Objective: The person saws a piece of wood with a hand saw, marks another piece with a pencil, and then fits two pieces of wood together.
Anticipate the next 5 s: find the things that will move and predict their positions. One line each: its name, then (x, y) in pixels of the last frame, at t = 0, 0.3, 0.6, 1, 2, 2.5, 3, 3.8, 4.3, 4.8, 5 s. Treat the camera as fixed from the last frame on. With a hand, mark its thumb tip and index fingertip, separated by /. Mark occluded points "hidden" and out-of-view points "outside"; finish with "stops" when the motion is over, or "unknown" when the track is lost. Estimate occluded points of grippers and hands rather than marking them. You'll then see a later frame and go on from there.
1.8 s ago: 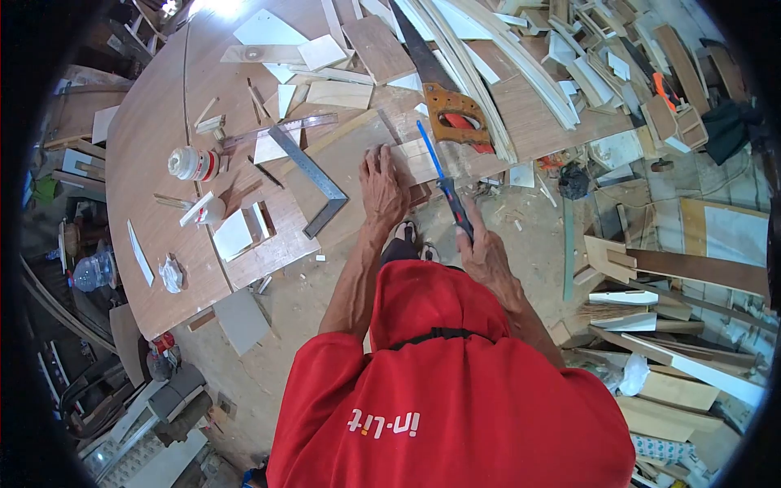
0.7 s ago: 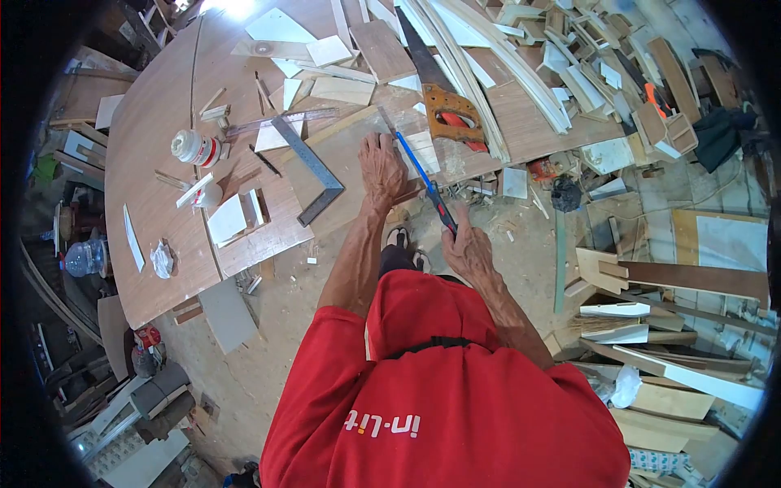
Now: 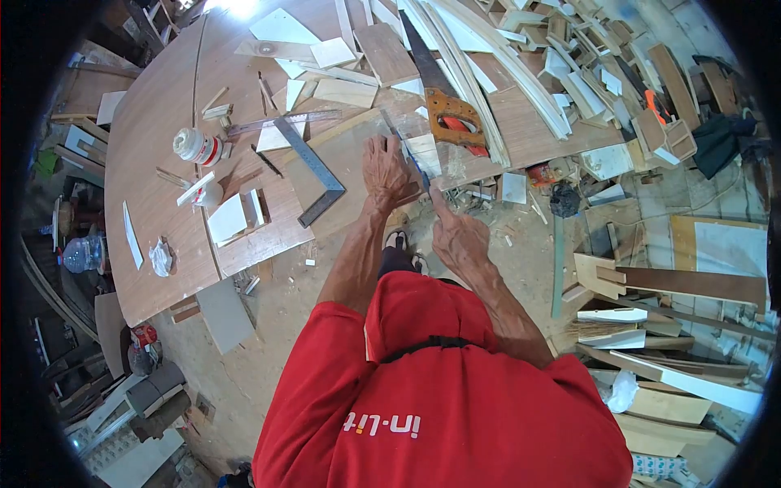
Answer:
small hand saw with blue blade and red-black handle: (423, 181) (424, 178) (423, 175) (429, 181) (482, 200) (446, 202) (433, 186) (430, 179) stops
small notched plywood piece with one white face: (419, 157) (420, 158) (419, 158) (420, 157) (410, 156) (402, 165) (413, 151) stops
left hand: (398, 156)/(395, 142) (400, 156)/(397, 144) (402, 157)/(398, 147) (405, 161)/(399, 148) (392, 154)/(387, 146) (392, 198)/(382, 173) (406, 185)/(398, 160) (408, 186)/(398, 154) (411, 186)/(402, 163) stops
right hand: (440, 227)/(438, 187) (441, 223)/(437, 186) (443, 222)/(441, 184) (445, 217)/(442, 190) (491, 242)/(493, 207) (458, 240)/(462, 207) (446, 226)/(447, 191) (447, 222)/(439, 187) (443, 220)/(440, 186) (447, 226)/(443, 190) (450, 226)/(443, 187)

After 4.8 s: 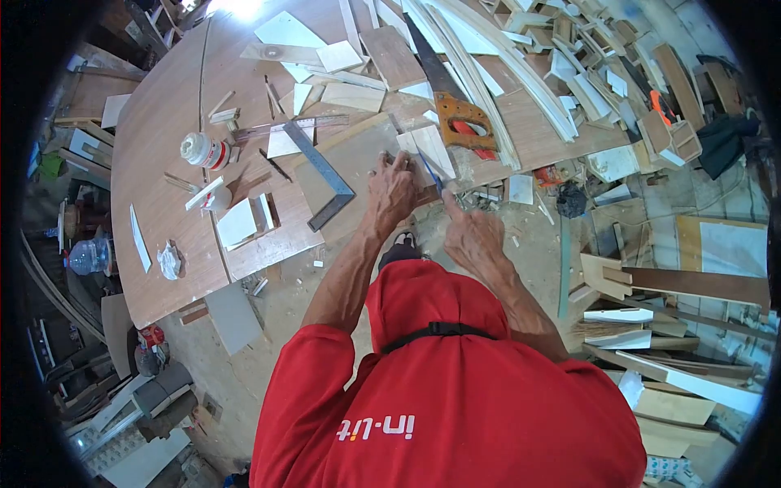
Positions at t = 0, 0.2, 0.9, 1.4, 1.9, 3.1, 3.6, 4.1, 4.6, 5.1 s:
small hand saw with blue blade and red-black handle: (438, 184) (443, 184) (437, 142) (441, 116) (469, 156) (477, 159) (482, 155) (478, 155) (456, 111) (399, 91)
small notched plywood piece with one white face: (426, 156) (426, 156) (420, 155) (416, 146) (406, 152) (406, 144) (404, 145) (410, 147) (393, 149) (354, 149)
left hand: (427, 191)/(410, 168) (424, 189)/(409, 166) (417, 191)/(409, 163) (410, 174)/(391, 151) (393, 156)/(394, 153) (400, 139)/(390, 142) (397, 139)/(389, 144) (400, 141)/(393, 145) (373, 135)/(386, 148) (359, 140)/(371, 142)
right hand: (456, 230)/(451, 194) (459, 230)/(452, 191) (441, 189)/(451, 171) (436, 152)/(439, 145) (461, 190)/(460, 194) (454, 207)/(449, 174) (453, 197)/(448, 172) (448, 193)/(447, 176) (447, 151)/(454, 134) (414, 156)/(425, 132)

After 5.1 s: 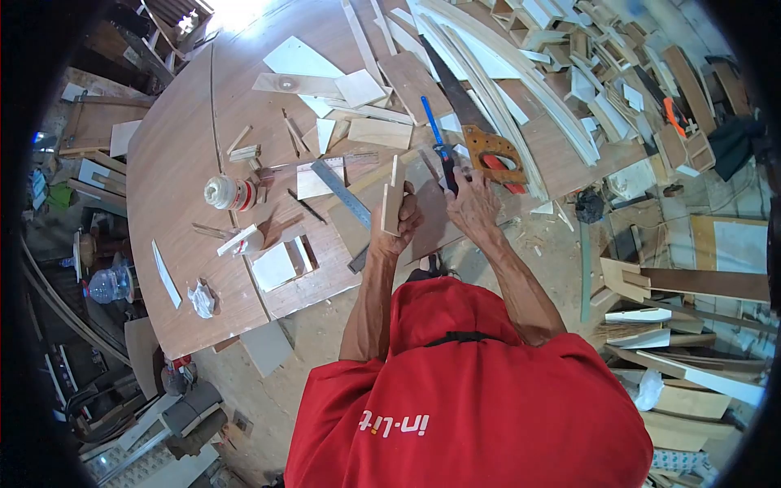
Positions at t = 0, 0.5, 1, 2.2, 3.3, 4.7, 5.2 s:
small hand saw with blue blade and red-black handle: (444, 154) (422, 152) stops
small notched plywood piece with one white face: (393, 198) (395, 217) (377, 217) (374, 189) (383, 195) (397, 169) (400, 175)
flat brown rectangular sanding block: (412, 85) (412, 85) (414, 86) (383, 131) (435, 134) (455, 174) (450, 165)
left hand: (397, 189)/(409, 190) (380, 197)/(397, 206) (355, 202)/(366, 209) (352, 165)/(372, 165) (356, 171)/(370, 168) (398, 184)/(393, 179) (396, 188)/(391, 187)
right hand: (449, 196)/(457, 170) (388, 187)/(394, 191) (422, 105)/(439, 94) (422, 155)/(386, 124) (453, 181)/(431, 139) (460, 203)/(464, 161) (452, 198)/(462, 158)

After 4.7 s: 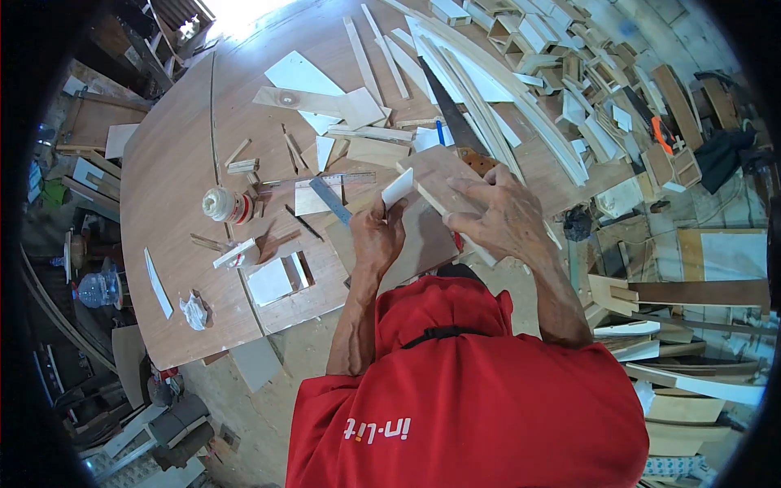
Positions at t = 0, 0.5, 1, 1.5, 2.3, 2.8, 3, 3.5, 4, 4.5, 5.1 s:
small notched plywood piece with one white face: (398, 189) (400, 195) (407, 204) (406, 207) (396, 213) (401, 213) (398, 212) (404, 206) (400, 199) (388, 191) (383, 185)
flat brown rectangular sanding block: (451, 195) (448, 187) (452, 216) (432, 194) (449, 181) (464, 180) (448, 191) (468, 181) (497, 170) (520, 151) (519, 148)
left hand: (397, 204)/(394, 199) (396, 208)/(391, 206) (393, 198)/(393, 185) (398, 203)/(424, 191) (400, 213)/(402, 205) (391, 218)/(400, 215) (399, 217)/(406, 212) (398, 220)/(401, 208) (399, 218)/(402, 220) (381, 201)/(383, 189) (377, 195)/(379, 186)
right hand: (458, 223)/(463, 183) (450, 219)/(460, 181) (463, 227)/(454, 203) (434, 235)/(447, 194) (444, 222)/(454, 184) (459, 218)/(471, 183) (447, 236)/(454, 199) (461, 211)/(473, 183) (490, 197)/(505, 171) (520, 171)/(539, 146) (521, 174)/(537, 148)

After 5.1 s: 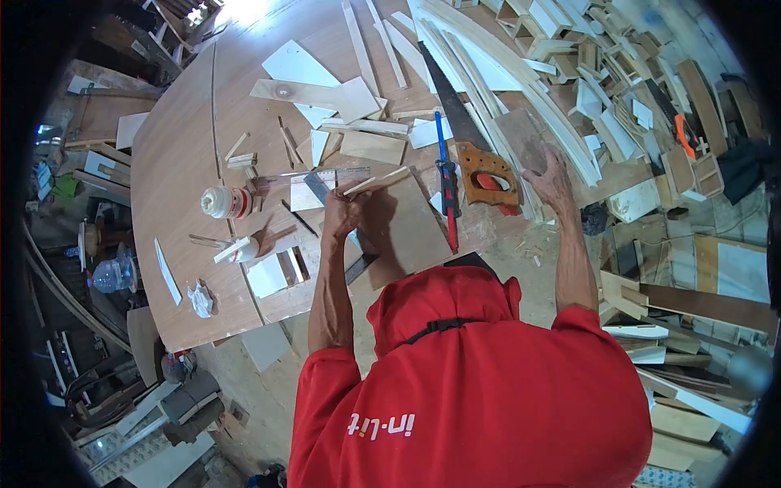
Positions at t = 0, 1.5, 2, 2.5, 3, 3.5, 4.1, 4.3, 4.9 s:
narrow pale wood strip: (372, 127) (372, 127) (372, 127) (372, 127) (372, 127) (372, 127) (372, 127) (370, 128) (353, 125)
left hand: (369, 193)/(371, 183) (356, 183)/(360, 180) (352, 190)/(359, 186) (347, 197)/(361, 181) (343, 200)/(360, 183) (349, 197)/(364, 183) stops
right hand: (525, 171)/(546, 143) (412, 239)/(405, 219) (396, 174)/(382, 160) (399, 173)/(387, 166) (402, 202)/(383, 166) (403, 197)/(405, 158) (413, 177)/(416, 150) (404, 137)/(411, 135) (370, 154)/(371, 133)

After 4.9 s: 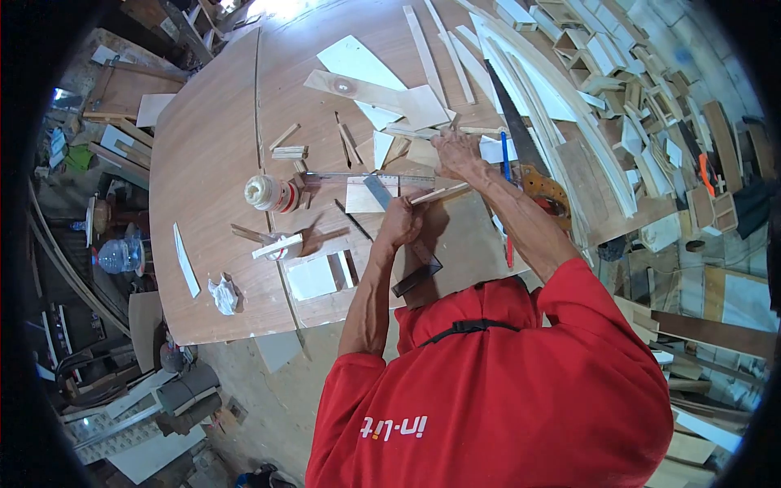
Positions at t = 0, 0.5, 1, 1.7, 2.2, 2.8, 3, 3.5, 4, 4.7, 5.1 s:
small notched plywood piece with one white face: (437, 193) (414, 194) (438, 191) (436, 190) (438, 188) (438, 188) (442, 183) (446, 179) (454, 174) stops
steel ruler: (364, 177) (364, 177) (364, 177) (359, 173) (364, 177) (369, 165) (370, 163) (371, 165) (348, 167) (350, 170) (329, 193)
white rectangular plywood panel: (370, 194) (370, 194) (373, 192) (376, 193) (387, 190) (389, 186) (395, 183) (401, 187) (409, 183) (411, 178) (407, 170)
metal try square: (416, 244) (416, 244) (416, 244) (416, 244) (412, 229) (412, 228) (411, 230) (414, 244) stops
narrow pale wood strip: (421, 133) (444, 134) stops
left hand: (418, 208)/(430, 196) (401, 202)/(400, 192) (375, 204)/(341, 186) (365, 199)/(351, 177) (374, 202)/(357, 184) (381, 190)/(368, 168) (394, 188)/(366, 163) (383, 197)/(364, 166) (395, 174)/(373, 161) (407, 198)/(386, 159) (399, 180)/(392, 170)
right hand: (437, 164)/(439, 143) (445, 183)/(440, 174) (468, 197)/(467, 190) (466, 196)/(466, 190) (468, 195)/(470, 191) (469, 195)/(470, 190) (469, 193)/(470, 188) (474, 192)/(473, 185) (480, 191)/(478, 186) stops

